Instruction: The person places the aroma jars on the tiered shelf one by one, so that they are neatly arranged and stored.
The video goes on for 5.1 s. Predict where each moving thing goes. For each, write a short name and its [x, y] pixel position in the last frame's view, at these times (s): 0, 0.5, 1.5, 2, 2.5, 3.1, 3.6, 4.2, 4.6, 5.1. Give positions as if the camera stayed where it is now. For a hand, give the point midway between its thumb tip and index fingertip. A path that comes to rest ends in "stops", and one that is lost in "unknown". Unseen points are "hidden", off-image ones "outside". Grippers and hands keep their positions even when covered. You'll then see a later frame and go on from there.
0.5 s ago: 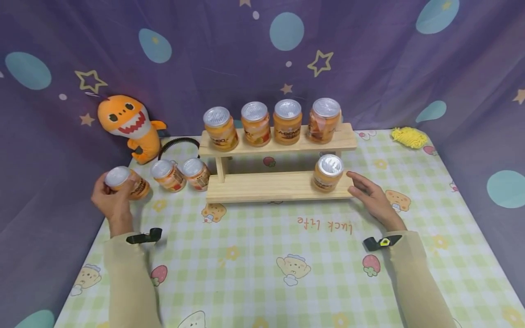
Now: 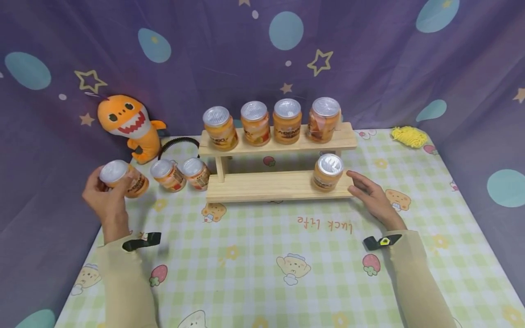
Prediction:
orange aroma jar with silver lid: [124, 179] [132, 175] [168, 174] [191, 173] [214, 171] [239, 170] [260, 170] [280, 173] [289, 175] [292, 176]
left hand: [116, 169] [126, 164] [162, 163] [185, 164] [210, 163] [237, 163] [258, 163] [279, 167] [288, 169] [292, 169]

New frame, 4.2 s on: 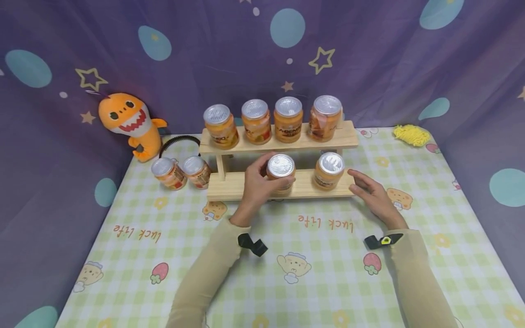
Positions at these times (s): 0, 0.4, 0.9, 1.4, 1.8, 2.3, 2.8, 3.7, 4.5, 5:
orange aroma jar with silver lid: [281, 172] [290, 174] [293, 175] stops
left hand: [280, 166] [289, 167] [293, 168] [293, 167] [289, 166] [268, 163] [242, 166] [189, 174] [147, 169] [152, 167]

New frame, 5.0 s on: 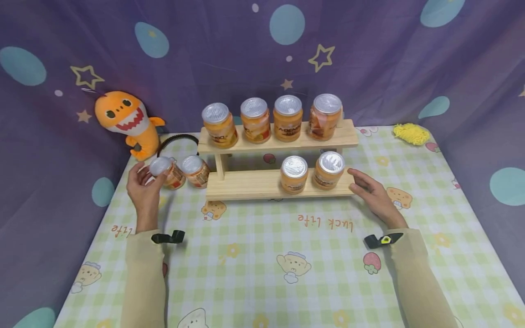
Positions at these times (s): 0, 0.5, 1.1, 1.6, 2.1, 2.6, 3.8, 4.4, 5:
orange aroma jar with silver lid: [167, 172] [167, 173] [167, 173] [165, 174] [157, 176] [154, 176] [172, 178] [209, 175] [234, 174]
left hand: [150, 166] [157, 162] [160, 162] [158, 164] [149, 165] [146, 165] [166, 167] [202, 166] [229, 166]

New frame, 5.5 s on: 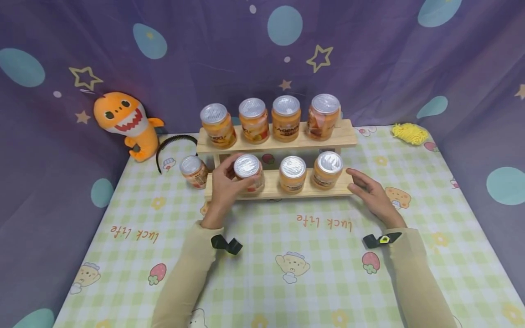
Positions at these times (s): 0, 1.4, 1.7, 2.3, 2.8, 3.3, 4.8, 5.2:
orange aroma jar with silver lid: [249, 173] [260, 174] stops
left hand: [246, 165] [258, 167] [254, 166] [221, 161] [189, 158] [171, 160] [189, 164] [189, 163]

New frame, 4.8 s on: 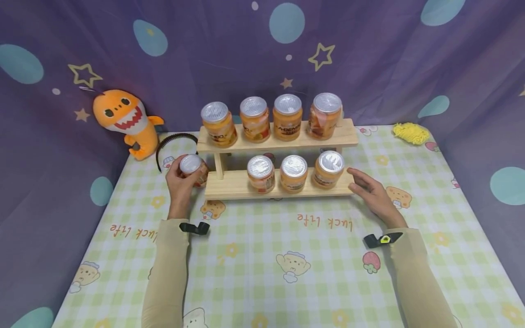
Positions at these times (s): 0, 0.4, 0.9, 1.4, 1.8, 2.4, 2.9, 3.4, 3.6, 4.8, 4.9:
orange aroma jar with silver lid: [194, 169] [194, 170] [190, 169] [185, 167] [185, 167] [201, 168] [218, 172] [225, 173] stops
left hand: [189, 162] [189, 162] [184, 160] [180, 158] [180, 157] [196, 159] [214, 162] [220, 165] [222, 166] [217, 164] [207, 161]

